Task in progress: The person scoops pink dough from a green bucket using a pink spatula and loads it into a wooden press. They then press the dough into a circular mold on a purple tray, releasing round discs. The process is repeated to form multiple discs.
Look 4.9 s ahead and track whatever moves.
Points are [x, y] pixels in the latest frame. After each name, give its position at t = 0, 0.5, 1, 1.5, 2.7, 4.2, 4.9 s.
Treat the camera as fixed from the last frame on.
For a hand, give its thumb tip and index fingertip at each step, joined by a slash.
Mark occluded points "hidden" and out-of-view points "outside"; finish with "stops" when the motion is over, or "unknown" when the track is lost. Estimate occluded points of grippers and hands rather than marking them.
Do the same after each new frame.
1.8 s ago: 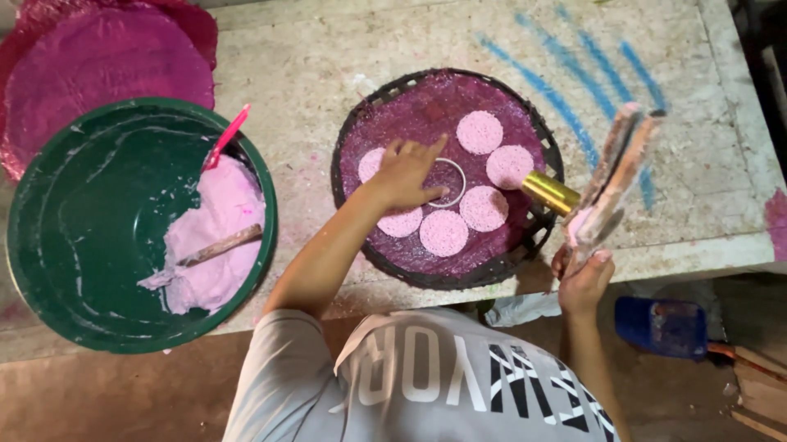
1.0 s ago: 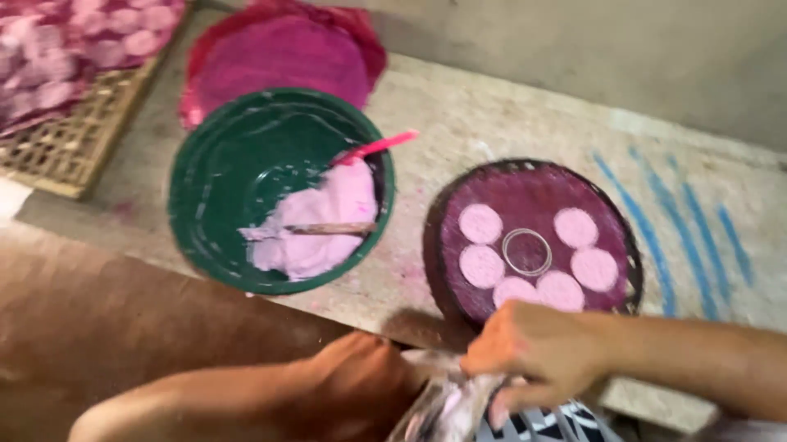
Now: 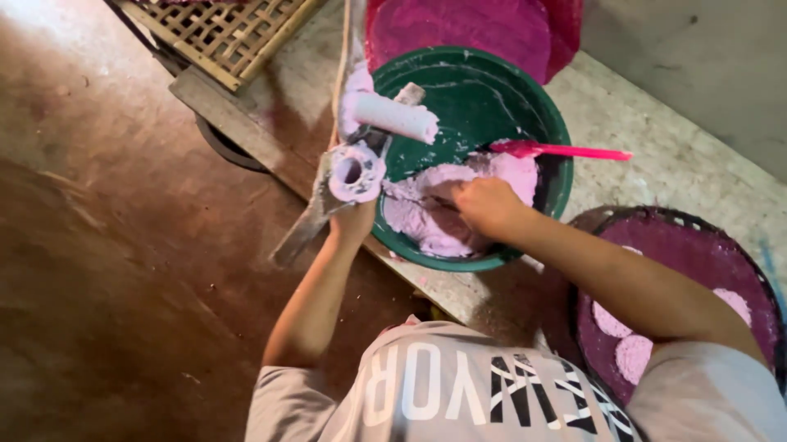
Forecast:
wooden press half with brass cylinder: [350, 174] [352, 182] [347, 168] [421, 194] [446, 170] [439, 204] [436, 198]
wooden press half with plunger: [353, 104] [351, 111] [345, 99] [474, 124] [462, 86] [484, 148] [481, 133]
dough-covered knife with brown handle: [437, 200] [456, 182] [432, 216] [527, 187] [492, 180] [616, 241] [603, 217]
left hand: [378, 166]/[365, 152] [382, 164]/[361, 137] [384, 160]/[357, 124] [437, 192]/[429, 123] [450, 171]/[441, 118] [458, 210]/[458, 149] [451, 190]/[445, 128]
right hand: [464, 213]/[465, 199] [471, 188]/[474, 191] [439, 234]/[443, 224] [606, 208]/[578, 195] [527, 237]/[522, 205] [601, 262]/[599, 251] [571, 236]/[557, 218]

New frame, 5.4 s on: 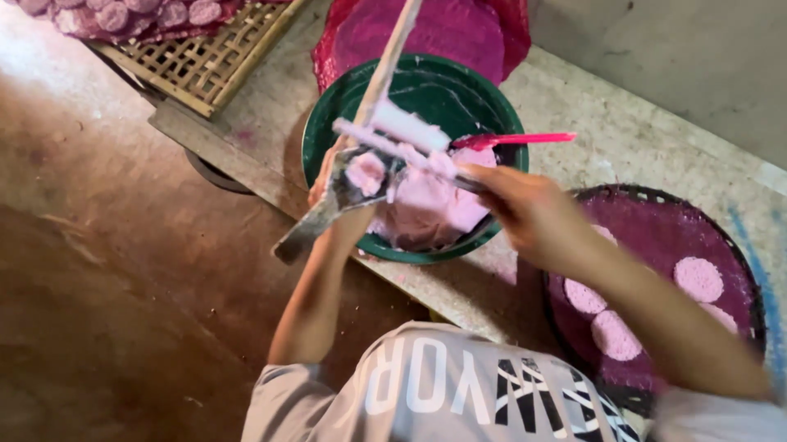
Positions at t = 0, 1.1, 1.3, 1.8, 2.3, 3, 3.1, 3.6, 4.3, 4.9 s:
wooden press half with brass cylinder: [362, 176] [355, 97] [315, 79] [526, 281] [599, 333] [712, 356] [702, 345] [657, 316] [667, 304] [671, 312]
wooden press half with plunger: [373, 108] [369, 43] [327, 2] [751, 286] [703, 370] [783, 367] [767, 347] [699, 314] [705, 304] [711, 309]
dough-covered knife with brown handle: [443, 172] [433, 161] [442, 175] [416, 218] stops
left hand: [374, 168]/[356, 136] [375, 115]/[367, 90] [349, 107]/[341, 85] [538, 320]/[555, 289] [634, 391]/[649, 357] [694, 247]/[716, 246] [675, 234]/[691, 235] [623, 213]/[636, 220] [647, 201]/[657, 209] [647, 208]/[658, 215]
right hand: [486, 209]/[468, 179] [469, 191]/[457, 160] [457, 214]/[439, 169] [773, 289]/[767, 179] [717, 404]/[735, 337] outside/[737, 430] outside/[737, 419] [734, 351]/[697, 392] [731, 338]/[704, 377] [733, 340]/[716, 383]

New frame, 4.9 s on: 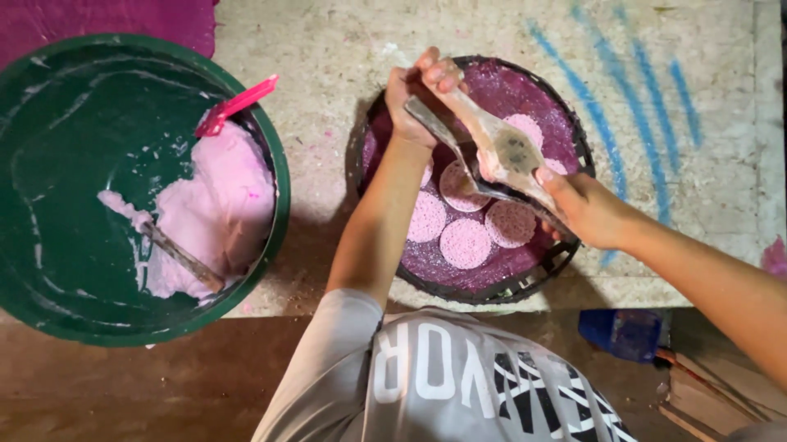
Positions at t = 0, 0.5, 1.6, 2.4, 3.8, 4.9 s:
wooden press half with brass cylinder: [477, 176] [539, 166] [626, 201] [593, 214] [588, 215] [403, 196]
wooden press half with plunger: [510, 152] [600, 186] [664, 232] [636, 244] [631, 246] [420, 168]
white ring mold: [466, 185] [466, 185] [466, 185] [466, 185] [422, 198] [407, 193]
round woven tray with purple liner: [476, 179] [476, 179] [483, 171] [488, 167] [490, 158] [490, 158]
left hand: [406, 62]/[419, 65] [447, 178]/[469, 106] [371, 197]/[354, 166] [392, 222]/[397, 196] [402, 184]/[398, 177] [282, 104]/[312, 119]
right hand: [541, 173]/[543, 216] [616, 235]/[549, 196] [661, 278]/[594, 234] [632, 292]/[573, 242] [625, 290]/[567, 241] [455, 177]/[475, 215]

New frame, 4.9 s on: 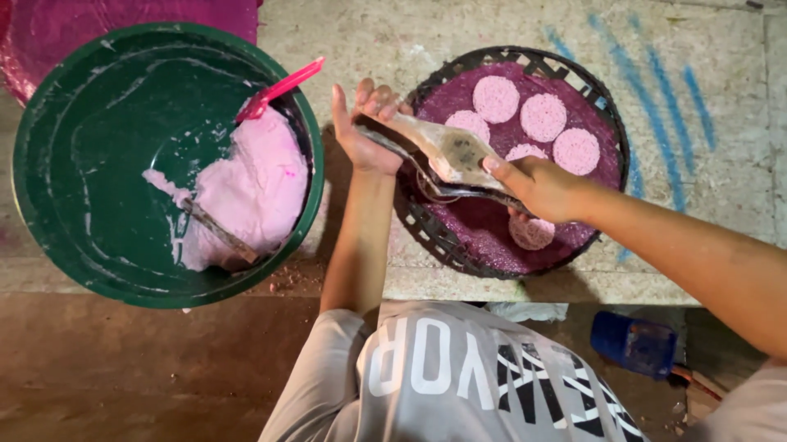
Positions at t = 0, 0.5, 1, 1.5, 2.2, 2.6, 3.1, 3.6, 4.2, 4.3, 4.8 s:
wooden press half with brass cylinder: [440, 179] [448, 162] [463, 170] [446, 153] [620, 197] [666, 237] [500, 272] outside [68, 361] [44, 311] [32, 262]
wooden press half with plunger: [457, 153] [465, 137] [479, 143] [463, 132] [648, 211] [687, 256] [546, 274] outside [134, 291] outside outside
white ring mold: [439, 182] [439, 182] [439, 182] [439, 182] [462, 170] [501, 190] [494, 187] stops
dough-covered knife with brown handle: [200, 215] [200, 215] [200, 215] [200, 215] [200, 215] [200, 215] [200, 215] [200, 215] [200, 215] [200, 215] [162, 138]
left hand: [336, 92]/[362, 105] [357, 72]/[375, 90] [371, 85]/[385, 98] [356, 68]/[375, 80] [471, 200]/[453, 130] [507, 223]/[512, 149] [533, 286]/[529, 247] [340, 426]/[346, 412] [80, 396]/[116, 349] [88, 320]/[100, 294] [40, 234]/outside
right hand: [491, 161]/[506, 203] [494, 151]/[509, 176] [503, 153]/[523, 189] [493, 147]/[505, 174] [661, 252]/[604, 227] [694, 292]/[633, 261] [573, 319]/[588, 271] outside/[421, 421] [131, 207]/[73, 210] [44, 176]/outside [182, 157]/[173, 131]

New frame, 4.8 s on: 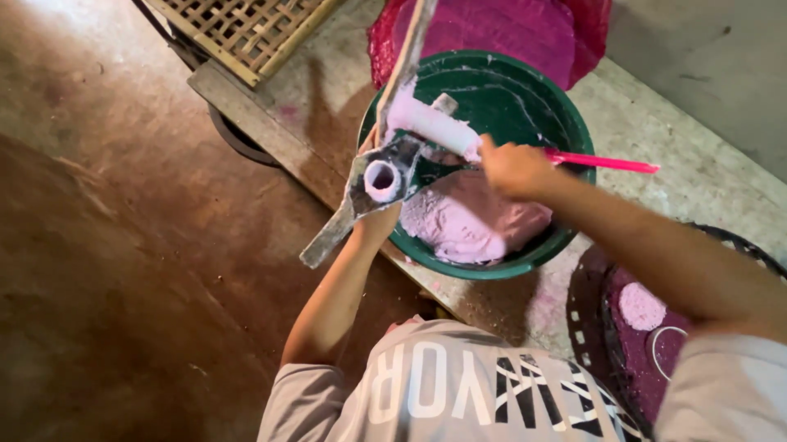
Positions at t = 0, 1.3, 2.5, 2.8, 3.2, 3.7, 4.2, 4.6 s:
wooden press half with brass cylinder: [380, 179] [433, 206] [475, 240] [456, 219] [481, 231] [471, 227] [464, 181] [473, 171]
wooden press half with plunger: [393, 104] [479, 143] [540, 190] [499, 168] [530, 194] [525, 186] [508, 103] [487, 76]
dough-covered knife with brown handle: [473, 157] [542, 229] [643, 271] [629, 293] [602, 266] [587, 269] [514, 210] [518, 204]
left hand: [401, 167]/[386, 151] [447, 199]/[446, 152] [495, 242]/[496, 181] [477, 225]/[474, 182] [505, 246]/[506, 194] [487, 234]/[499, 185] [474, 160]/[466, 124] [470, 163]/[463, 104]
right hand: [481, 177]/[487, 159] [597, 256]/[574, 244] [596, 289]/[594, 275] [616, 307]/[602, 281] [574, 276]/[578, 267] [557, 271]/[566, 262] [538, 255]/[531, 218] [536, 250]/[531, 216]

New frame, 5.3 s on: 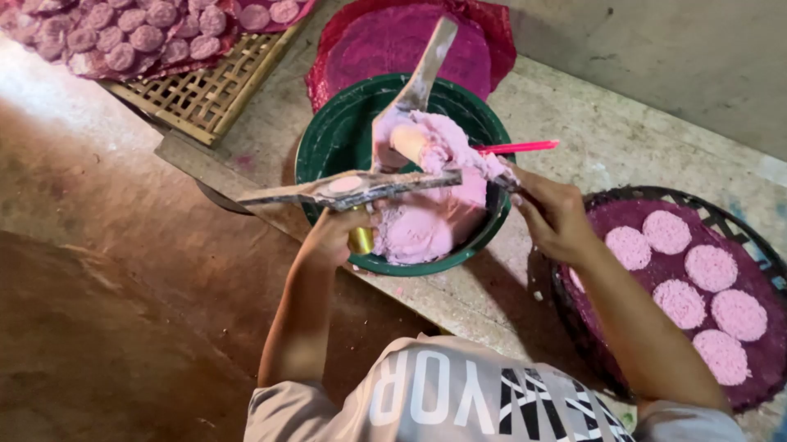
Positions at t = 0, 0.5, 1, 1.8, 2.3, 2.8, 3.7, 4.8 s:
wooden press half with brass cylinder: [348, 190] [288, 180] [502, 273] [667, 329] [687, 346] [649, 325] [664, 327] [768, 393]
wooden press half with plunger: [400, 125] [287, 118] [661, 239] [759, 343] [750, 338] [688, 314] [702, 314] outside
dough-covered knife with brown handle: [492, 172] [431, 204] [426, 216] [418, 235] stops
left hand: [373, 220]/[374, 192] [321, 197]/[317, 177] [499, 313]/[523, 285] [665, 373]/[716, 312] [643, 237]/[670, 235] [607, 226]/[619, 228] [618, 222]/[635, 226] [597, 332]/[621, 342]
right hand: [514, 197]/[506, 165] [467, 222]/[445, 191] [702, 237]/[666, 163] outside/[706, 371] [784, 381]/[723, 413] [725, 348]/[701, 402] [730, 345]/[721, 397] outside/[738, 417]

